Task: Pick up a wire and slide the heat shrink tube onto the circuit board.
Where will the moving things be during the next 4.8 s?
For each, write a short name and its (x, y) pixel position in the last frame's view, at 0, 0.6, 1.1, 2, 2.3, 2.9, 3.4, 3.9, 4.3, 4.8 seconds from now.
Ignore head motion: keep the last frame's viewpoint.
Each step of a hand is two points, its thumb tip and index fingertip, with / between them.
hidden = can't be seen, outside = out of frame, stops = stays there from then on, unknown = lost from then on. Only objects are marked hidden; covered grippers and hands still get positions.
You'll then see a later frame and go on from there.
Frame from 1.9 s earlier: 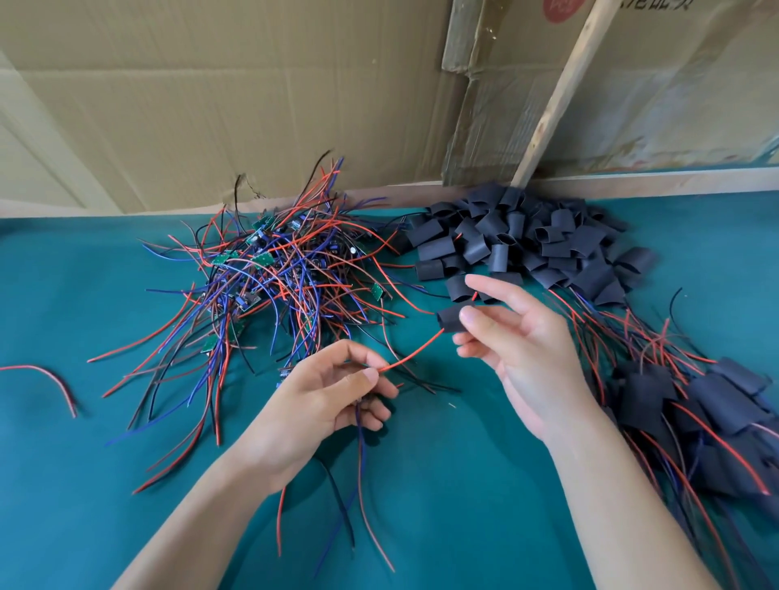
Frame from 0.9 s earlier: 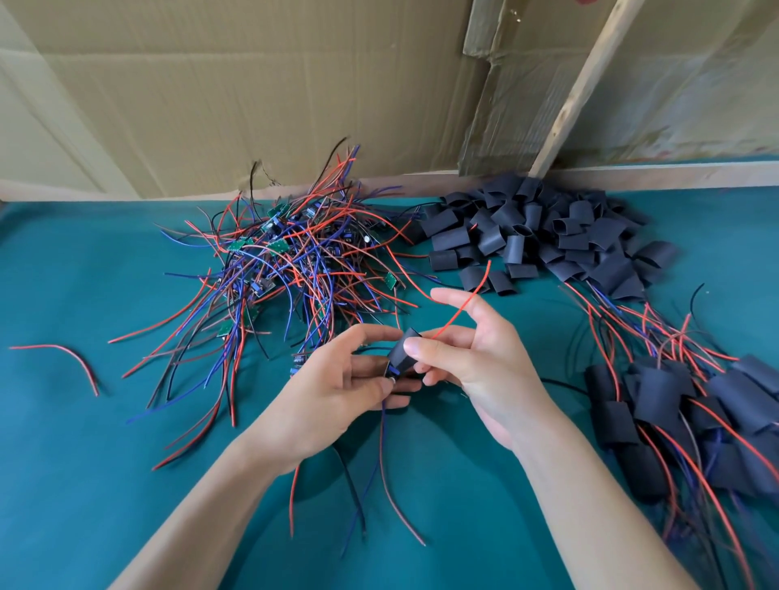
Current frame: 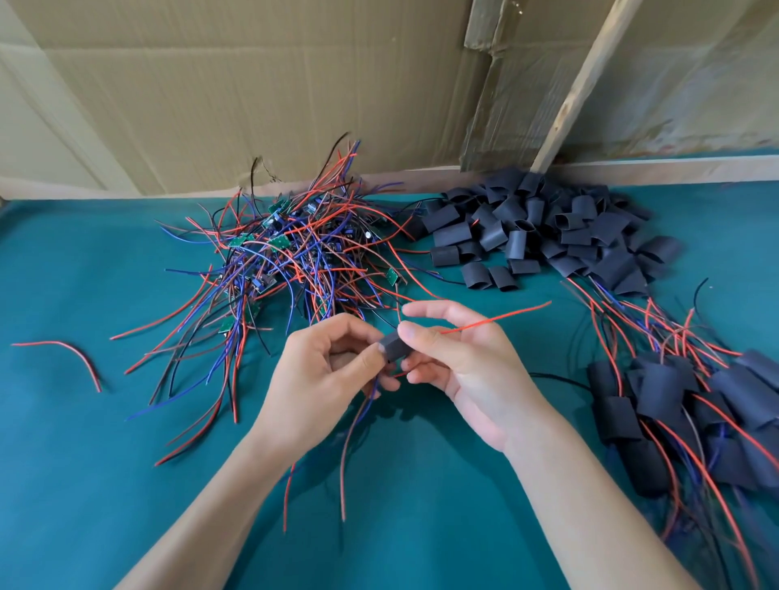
small circuit board with wires: (389, 350) (629, 406) stops
black heat shrink tube: (394, 347) (630, 400) stops
small circuit board with wires: hidden hidden hidden (354, 380) (355, 371) (351, 364) (363, 371) (383, 380) (388, 386) (378, 383)
black heat shrink tube: (476, 275) (476, 275) (476, 275) (476, 275) (475, 272) (426, 312) (394, 377) (508, 300) (501, 301) (443, 339)
left hand: (386, 345)/(383, 349) (377, 353)/(379, 361) (389, 378)/(391, 363) (373, 335)/(391, 356) (369, 332)/(384, 346) (363, 325)/(368, 343) (372, 336)/(375, 356) (404, 360)/(407, 376) (411, 368)/(412, 380) (427, 374)/(400, 350)
right hand: (403, 335)/(401, 314) (653, 340)/(673, 344) (387, 290)/(381, 270) (383, 375)/(380, 380) (475, 279)/(486, 258) (422, 340)/(420, 297) (373, 386)/(377, 359) (519, 292)/(525, 304) (516, 289)/(519, 310) (440, 335)/(458, 330)

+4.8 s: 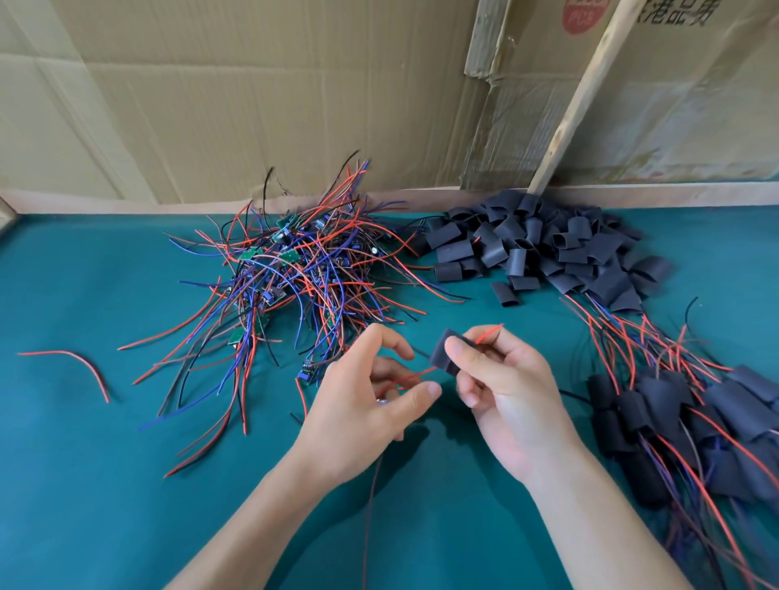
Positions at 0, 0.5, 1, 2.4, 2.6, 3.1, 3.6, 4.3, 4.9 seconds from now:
small circuit board with wires: (389, 394) (420, 371) (423, 368) (410, 374) (415, 372) (410, 369) (426, 372) hidden hidden
black heat shrink tube: (452, 352) (462, 338) (437, 351) (427, 361) (432, 357) (417, 364) (428, 368) (564, 407) (683, 442)
left hand: (437, 386)/(410, 362) (432, 388)/(421, 366) (427, 382)/(407, 359) (413, 386)/(407, 366) (418, 385)/(411, 355) (410, 371)/(411, 362) (425, 386)/(429, 391) (405, 397)/(410, 398) (367, 369)/(370, 364)
right hand: (450, 348)/(465, 344) (466, 333)/(486, 335) (440, 353)/(456, 347) (418, 370)/(443, 350) (425, 361)/(445, 347) (414, 364)/(427, 354) (443, 355)/(427, 348) (507, 367)/(503, 353) (390, 326)/(399, 335)

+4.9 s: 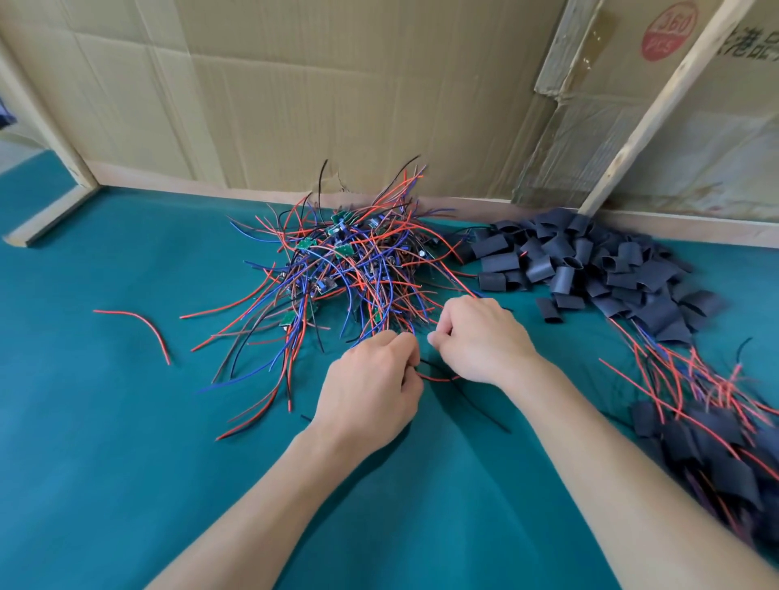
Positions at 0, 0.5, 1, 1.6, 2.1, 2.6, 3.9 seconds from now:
small circuit board with wires: hidden (439, 303) (476, 325) (445, 433) (417, 409) (404, 414) (428, 435)
black heat shrink tube: (549, 310) (549, 310) (549, 310) (551, 310) (544, 303) (479, 359) (566, 331)
left hand: (409, 366)/(412, 361) (409, 365)/(415, 359) (461, 336)/(469, 355) (457, 403)/(484, 399) (449, 356)/(475, 368) (441, 356)/(468, 359) (476, 396)/(490, 419)
right hand: (432, 328)/(440, 338) (489, 365)/(488, 355) (535, 417)/(529, 396) (519, 316)/(538, 306) (537, 303)/(545, 301) (467, 375)/(470, 349) (584, 326)/(582, 322)

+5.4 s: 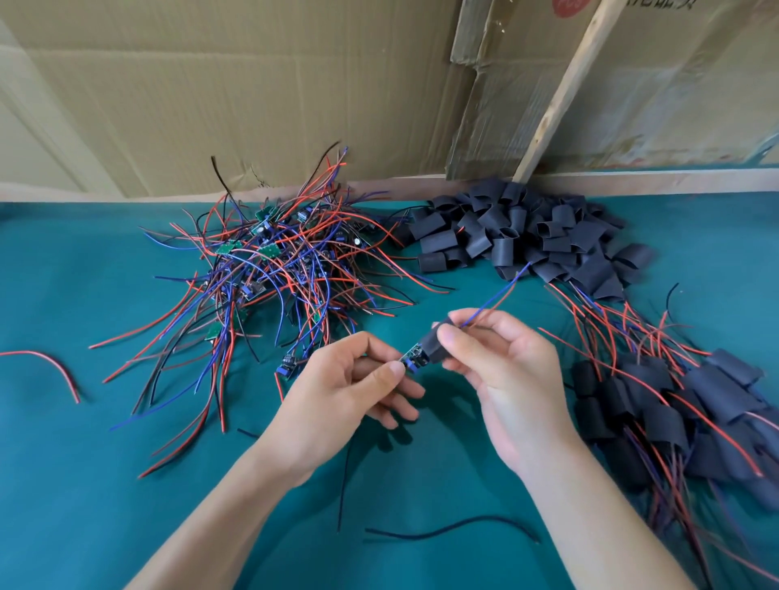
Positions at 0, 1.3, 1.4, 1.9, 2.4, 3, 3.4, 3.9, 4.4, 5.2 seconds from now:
small circuit board with wires: (414, 359) (409, 367) (406, 371) (619, 345) hidden hidden hidden hidden hidden hidden
black heat shrink tube: (436, 344) (416, 364) (411, 368) (620, 343) hidden hidden hidden hidden (680, 394) (680, 394)
small circuit board with wires: (286, 367) (286, 367) (286, 367) (290, 363) (293, 359) (294, 356) (274, 329) (331, 369) (331, 365) hidden
black heat shrink tube: hidden hidden hidden (510, 273) (510, 273) (506, 270) (507, 273) (412, 352) (408, 364) (404, 358)
left hand: (400, 364)/(396, 370) (403, 372)/(398, 363) (402, 372)/(395, 364) (336, 341)/(335, 342) (301, 362)/(306, 345) (310, 361)/(310, 345) (313, 312)/(281, 324) (363, 346)/(378, 331) (362, 339)/(382, 341) (360, 363)/(398, 350)
right hand: (444, 334)/(454, 321) (414, 345)/(424, 351) (397, 355)/(414, 355) (610, 308)/(586, 316) (585, 381)/(567, 345) (478, 292)/(483, 257) (487, 291)/(499, 262) (410, 348)/(428, 361) (402, 371)/(404, 347) (404, 374)/(407, 343)

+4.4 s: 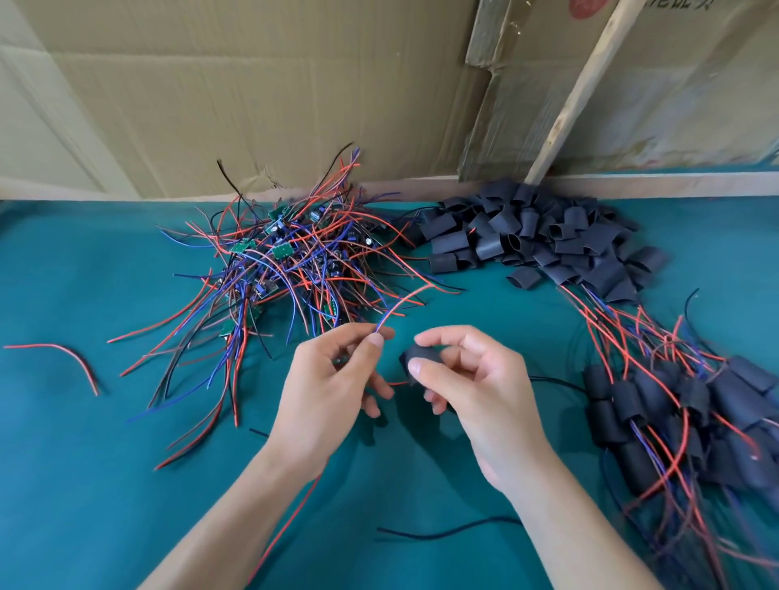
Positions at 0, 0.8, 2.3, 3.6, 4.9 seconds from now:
small circuit board with wires: (343, 362) hidden (328, 452) (330, 457) (384, 377)
black heat shrink tube: (420, 362) (415, 357) (406, 362) (421, 358) (460, 334)
left hand: (374, 337)/(394, 340) (371, 361)/(409, 349) (381, 334)/(398, 350) (402, 356)/(402, 342) (403, 365)/(416, 353)
right hand: (413, 370)/(416, 346) (415, 373)/(419, 342) (417, 373)/(422, 374) (431, 354)/(445, 339) (472, 329)/(474, 321)

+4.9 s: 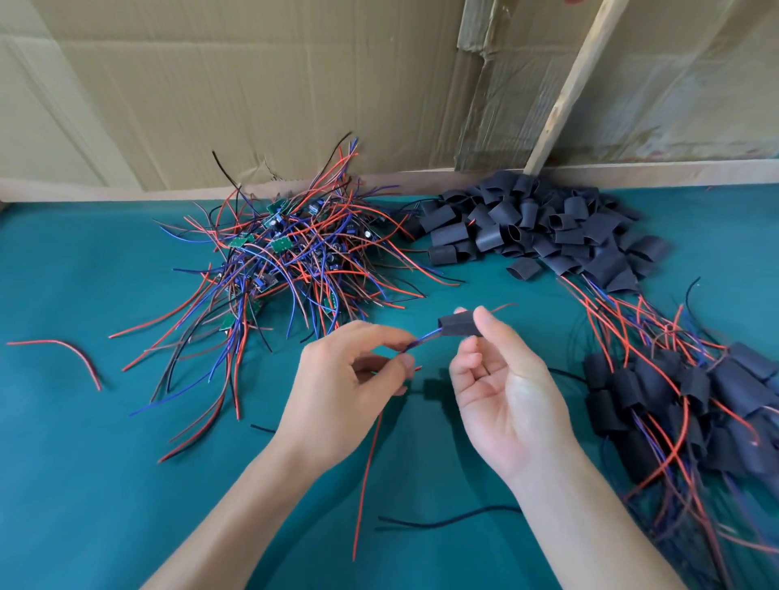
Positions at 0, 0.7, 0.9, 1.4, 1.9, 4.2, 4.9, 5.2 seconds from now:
small circuit board with wires: (383, 369) (405, 354) (409, 358) (414, 365) (418, 357) hidden hidden hidden
black heat shrink tube: (459, 325) (427, 342) (430, 343) (428, 350) (435, 351) hidden hidden hidden
small circuit board with wires: hidden hidden hidden hidden hidden hidden (347, 319) (369, 340)
left hand: (402, 357)/(415, 344) (411, 370)/(408, 333) (413, 372)/(411, 339) (405, 374)/(411, 343) (410, 363)/(415, 348) (336, 334)/(326, 334) (339, 329)/(340, 340) (368, 337)/(372, 338)
right hand: (471, 319)/(474, 312) (437, 336)/(455, 309) (445, 334)/(461, 302) (441, 339)/(455, 308) (445, 339)/(442, 326) (491, 342)/(485, 323) (394, 366)/(412, 376) (385, 431)/(410, 442)

